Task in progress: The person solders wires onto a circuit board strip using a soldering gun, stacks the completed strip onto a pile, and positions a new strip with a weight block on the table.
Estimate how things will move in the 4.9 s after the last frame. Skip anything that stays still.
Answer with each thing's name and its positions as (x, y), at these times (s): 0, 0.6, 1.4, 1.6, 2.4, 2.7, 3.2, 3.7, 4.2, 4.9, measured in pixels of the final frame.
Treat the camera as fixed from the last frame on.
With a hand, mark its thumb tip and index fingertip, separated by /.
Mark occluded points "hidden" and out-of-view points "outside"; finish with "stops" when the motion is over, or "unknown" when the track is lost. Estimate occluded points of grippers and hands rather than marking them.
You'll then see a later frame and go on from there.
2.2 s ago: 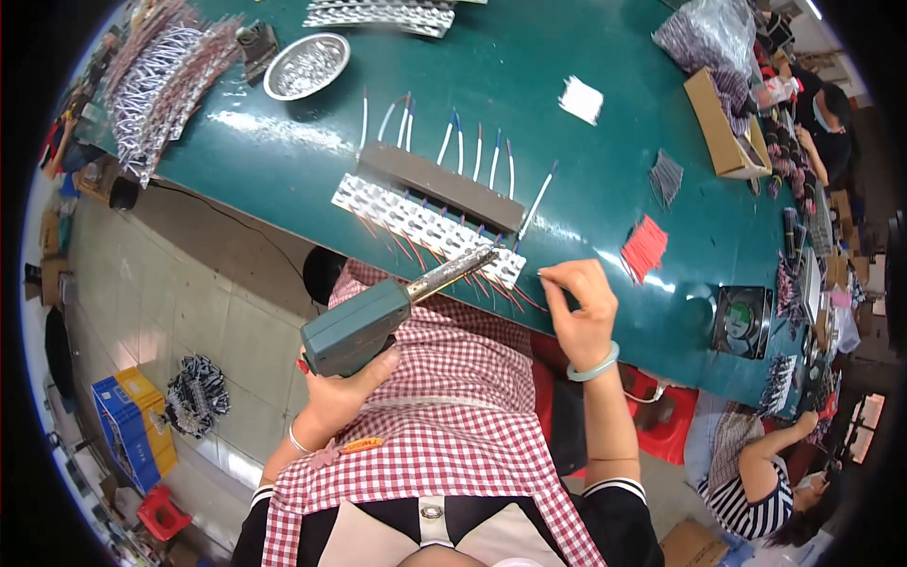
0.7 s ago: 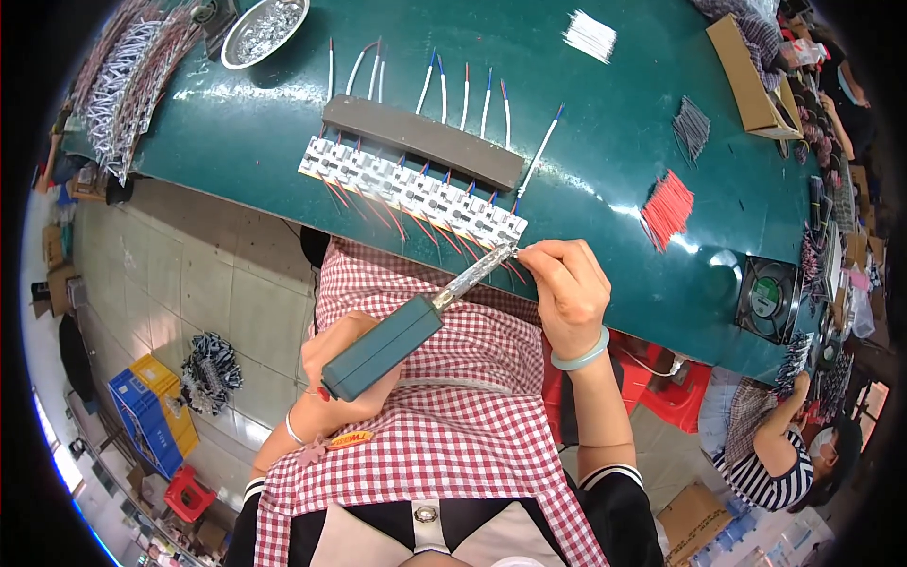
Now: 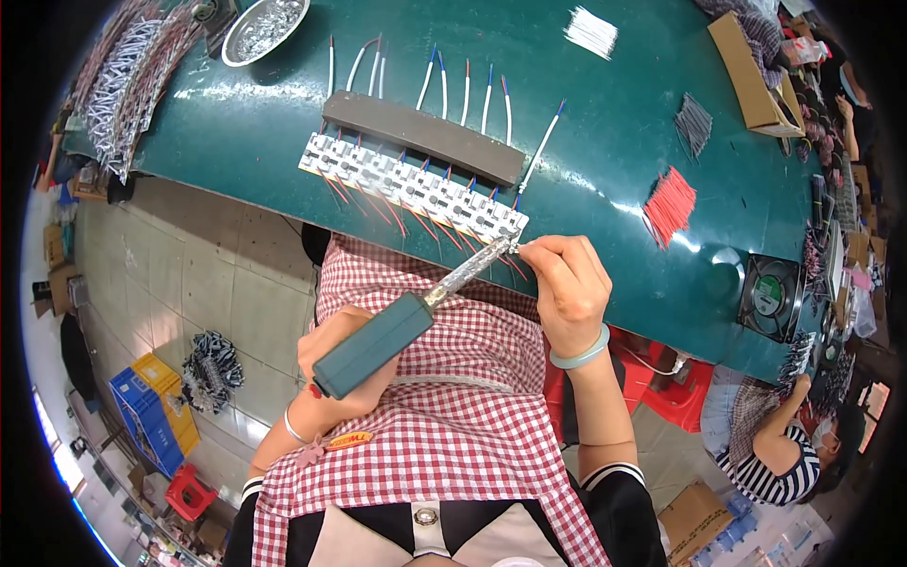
dark green soldering gun: (383, 339) (381, 331) (372, 332) (378, 332) (387, 332) (385, 332) (372, 334) (333, 317) (355, 322) (376, 329)
small bunch of short white wires: (519, 247) (523, 253) (510, 244) (509, 243) (505, 244) (502, 246) (514, 240) (513, 251) (490, 238) (488, 238)
left hand: (389, 348)/(387, 335) (389, 345)/(384, 328) (383, 345)/(378, 323) (384, 346)/(378, 327) (384, 346)/(381, 326) (381, 347)/(376, 330) (384, 336)/(378, 320) (352, 331)/(347, 307) (368, 338)/(360, 317) (375, 345)/(366, 323)
right hand: (535, 258)/(532, 249) (548, 273)/(539, 252) (523, 248)/(523, 240) (526, 247)/(521, 240) (523, 249)/(518, 238) (521, 249)/(516, 238) (532, 244)/(527, 232) (548, 267)/(533, 251) (507, 248)/(501, 237) (508, 246)/(500, 236)

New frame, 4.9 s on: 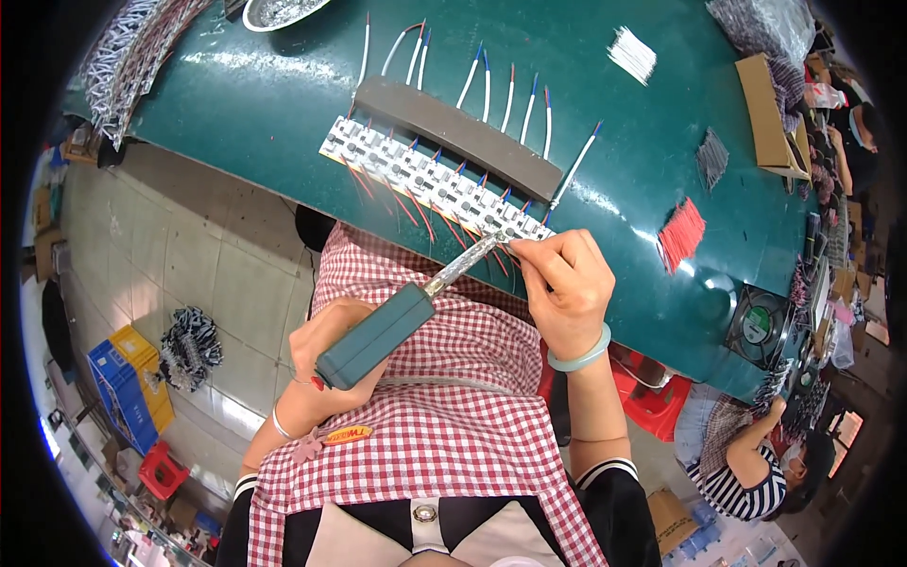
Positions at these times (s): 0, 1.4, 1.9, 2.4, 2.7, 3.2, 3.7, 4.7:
dark green soldering gun: (384, 329) (371, 341) (375, 334) (382, 328) (380, 325) (374, 326) (381, 326) (176, 107)
small bunch of short white wires: (507, 245) hidden (509, 247) (511, 246) (511, 246) (510, 245) (509, 244) (526, 248)
left hand: (381, 344)/(375, 322) (373, 338)/(369, 326) (380, 338)/(375, 317) (381, 338)/(379, 316) (372, 342)/(374, 320) (370, 341)/(369, 318) (373, 341)/(370, 324) (225, 130)/(209, 105)

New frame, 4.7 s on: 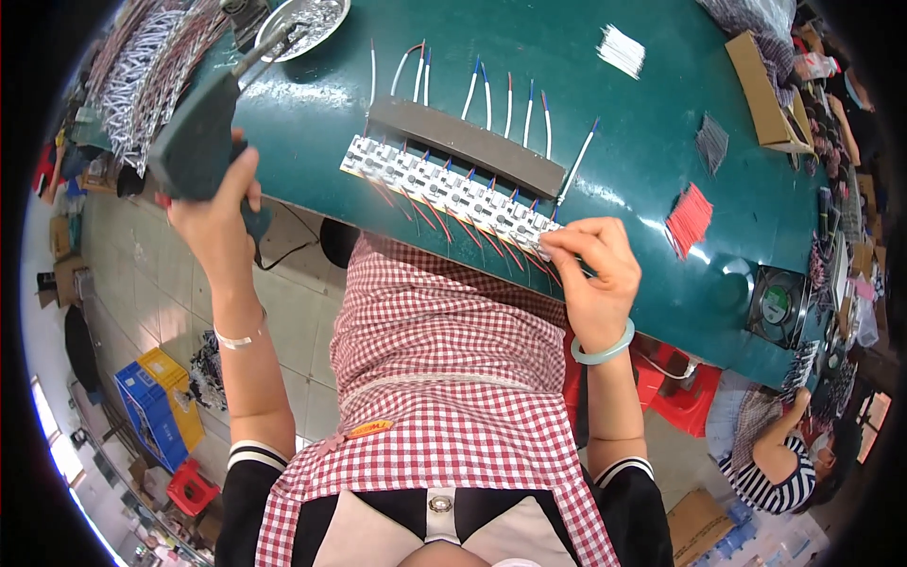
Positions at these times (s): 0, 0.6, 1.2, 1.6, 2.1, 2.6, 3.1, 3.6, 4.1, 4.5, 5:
dark green soldering gun: (203, 130) (377, 314) (383, 317) (363, 330) (383, 322) (302, 280) (222, 146) (256, 236) (270, 269) (349, 319) (371, 316)
small bunch of short white wires: (539, 245) (512, 231) (508, 231) (510, 230) (509, 231) (516, 230) (575, 266) (575, 266) (575, 266) hidden hidden
small bunch of short white wires: hidden hidden hidden hidden hidden hidden hidden hidden (602, 83) (494, 232) (490, 227)
left hand: (251, 151)/(233, 129) (385, 332)/(384, 308) (381, 337)/(384, 321) (374, 339)/(376, 318) (387, 332)/(382, 314) (331, 275)/(317, 256) (267, 153)/(247, 133) (295, 245)/(273, 219) (311, 282)/(285, 249) (368, 344)/(356, 318) (377, 338)/(370, 318)
right hand: (544, 246)/(546, 239) (527, 233)/(527, 228) (526, 234)/(525, 229) (525, 234)/(525, 228) (527, 234)/(524, 228) (527, 233)/(527, 228) (623, 147)/(625, 141) (622, 73)/(626, 70) (616, 104)/(611, 92) (514, 242)/(505, 227) (516, 238)/(509, 224)

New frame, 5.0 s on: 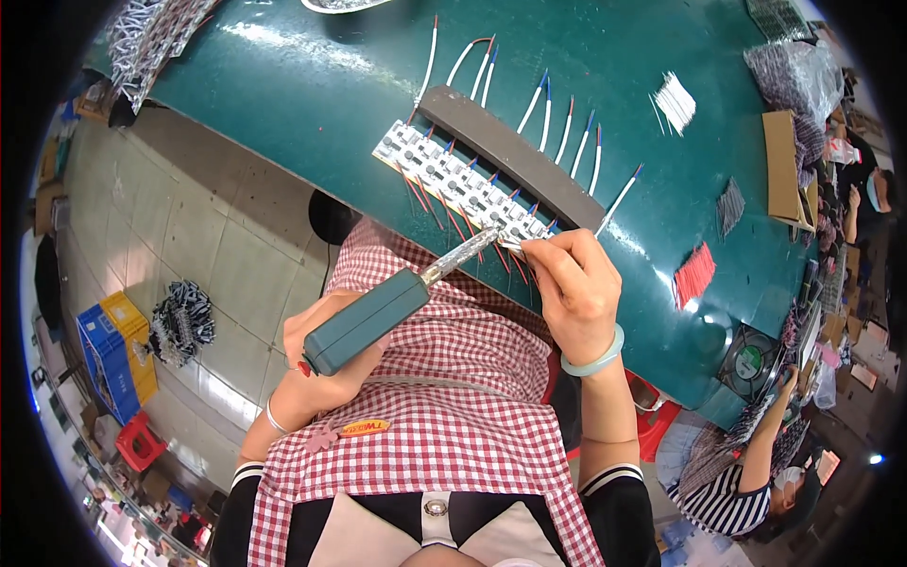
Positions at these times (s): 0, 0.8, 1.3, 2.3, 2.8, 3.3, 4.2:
dark green soldering gun: (376, 315) (361, 325) (342, 317) (360, 315) (341, 320) (321, 310) (348, 310)
small bunch of short white wires: (513, 245) (512, 245) (539, 265) (495, 235) (494, 236) (496, 233) (480, 221)
left hand: (378, 338)/(375, 317) (369, 336)/(366, 319) (357, 335)/(352, 313) (358, 328)/(355, 311) (348, 337)/(346, 312) (340, 325)/(332, 304) (350, 318)/(343, 297)
right hand: (535, 260)/(535, 247) (536, 257)/(533, 246) (552, 271)/(549, 259) (515, 250)/(509, 238) (518, 251)/(511, 239) (516, 245)/(513, 235) (503, 235)/(496, 226)

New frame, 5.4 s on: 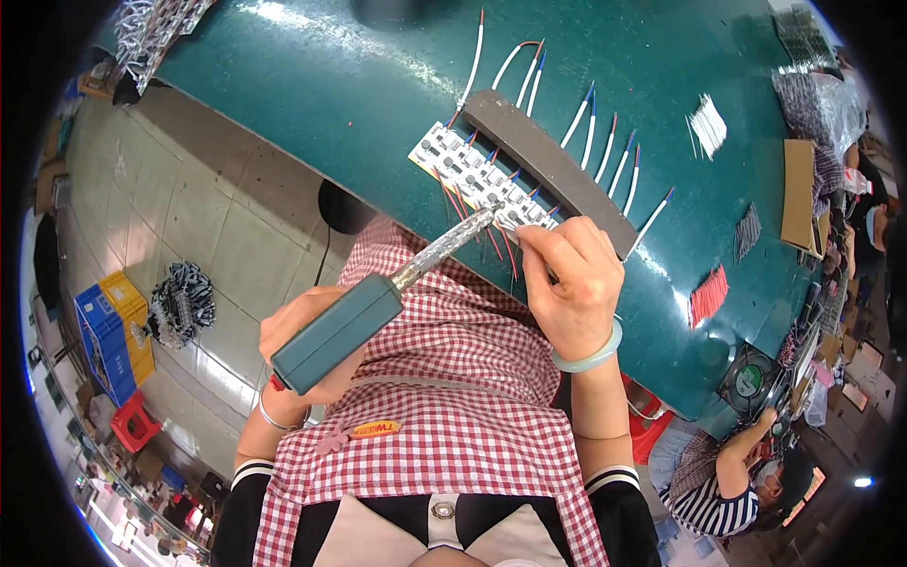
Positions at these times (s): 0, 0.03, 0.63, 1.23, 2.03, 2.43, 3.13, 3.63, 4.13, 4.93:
dark green soldering gun: (347, 326) (347, 326) (337, 323) (343, 312) (363, 317) (357, 316) (316, 333) (318, 317) (343, 308) (319, 316)
small bunch of short white wires: (509, 228) (509, 228) (525, 247) (494, 217) (495, 215) (495, 216) (498, 216) (546, 235) (484, 199) (487, 198)
left hand: (361, 322)/(354, 302) (361, 322)/(354, 299) (349, 327)/(345, 301) (352, 319)/(343, 292) (359, 318)/(351, 305) (359, 317)/(352, 302) (333, 335)/(327, 314) (340, 324)/(333, 304) (350, 320)/(344, 299) (337, 318)/(332, 301)
right hand: (531, 247)/(526, 237) (531, 247)/(526, 238) (542, 259)/(538, 248) (518, 232)/(513, 224) (518, 227)/(512, 218) (517, 227)/(514, 218) (519, 228)/(517, 221) (555, 251)/(552, 239) (502, 216)/(500, 203) (502, 213)/(501, 200)

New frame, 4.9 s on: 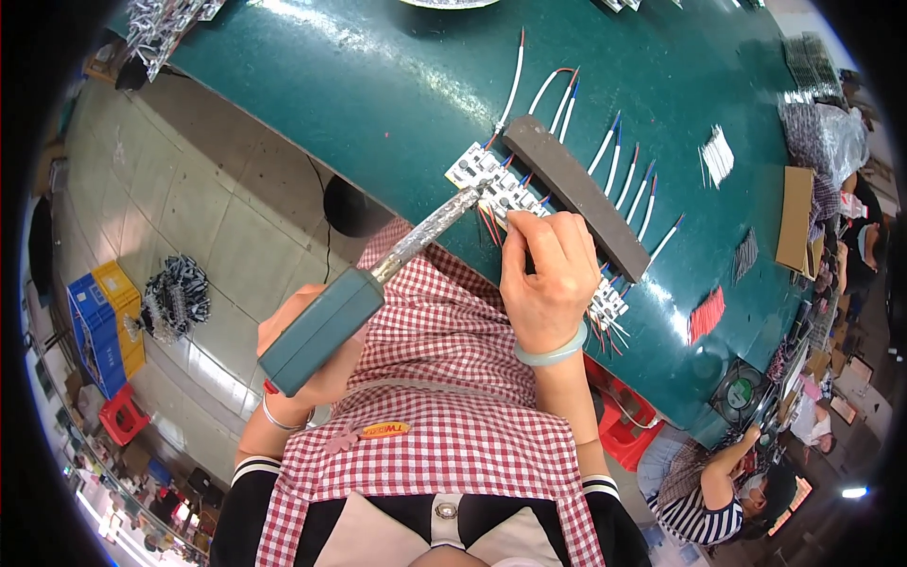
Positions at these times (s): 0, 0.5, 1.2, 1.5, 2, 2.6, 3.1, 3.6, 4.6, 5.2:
dark green soldering gun: (332, 322) (264, 63) (299, 254) (330, 292) (348, 287) (326, 290) (340, 288) (296, 283) (231, 201) (150, 277)
white circuit board strip: (536, 230) (536, 230) (536, 230) (536, 230) (536, 230) (536, 230) (536, 230) (536, 230) (536, 230) (501, 305)
long dark weight block: (580, 191) (580, 191) (580, 191) (580, 191) (580, 191) (580, 191) (580, 191) (580, 191) (645, 71) (641, 71)
small bunch of short white wires: hidden (705, 172) (533, 200) (493, 205) (492, 206) (494, 203) (492, 205) (495, 203) hidden hidden
left hand: (349, 325)/(346, 308) (312, 100)/(296, 66) (342, 283)/(317, 233) (352, 312)/(342, 290) (357, 309)/(351, 291) (337, 311)/(331, 293) (341, 311)/(339, 295) (328, 294)/(318, 273) (282, 214)/(258, 187) (182, 264)/(157, 252)
right hand: (516, 229)/(517, 218) (715, 198)/(714, 196) (554, 215)/(556, 208) (512, 215)/(513, 212) (510, 219)/(513, 211) (514, 212)/(516, 205) (512, 212)/(514, 206) (513, 208)/(516, 201) (629, 80)/(630, 46) (511, 306)/(489, 271)

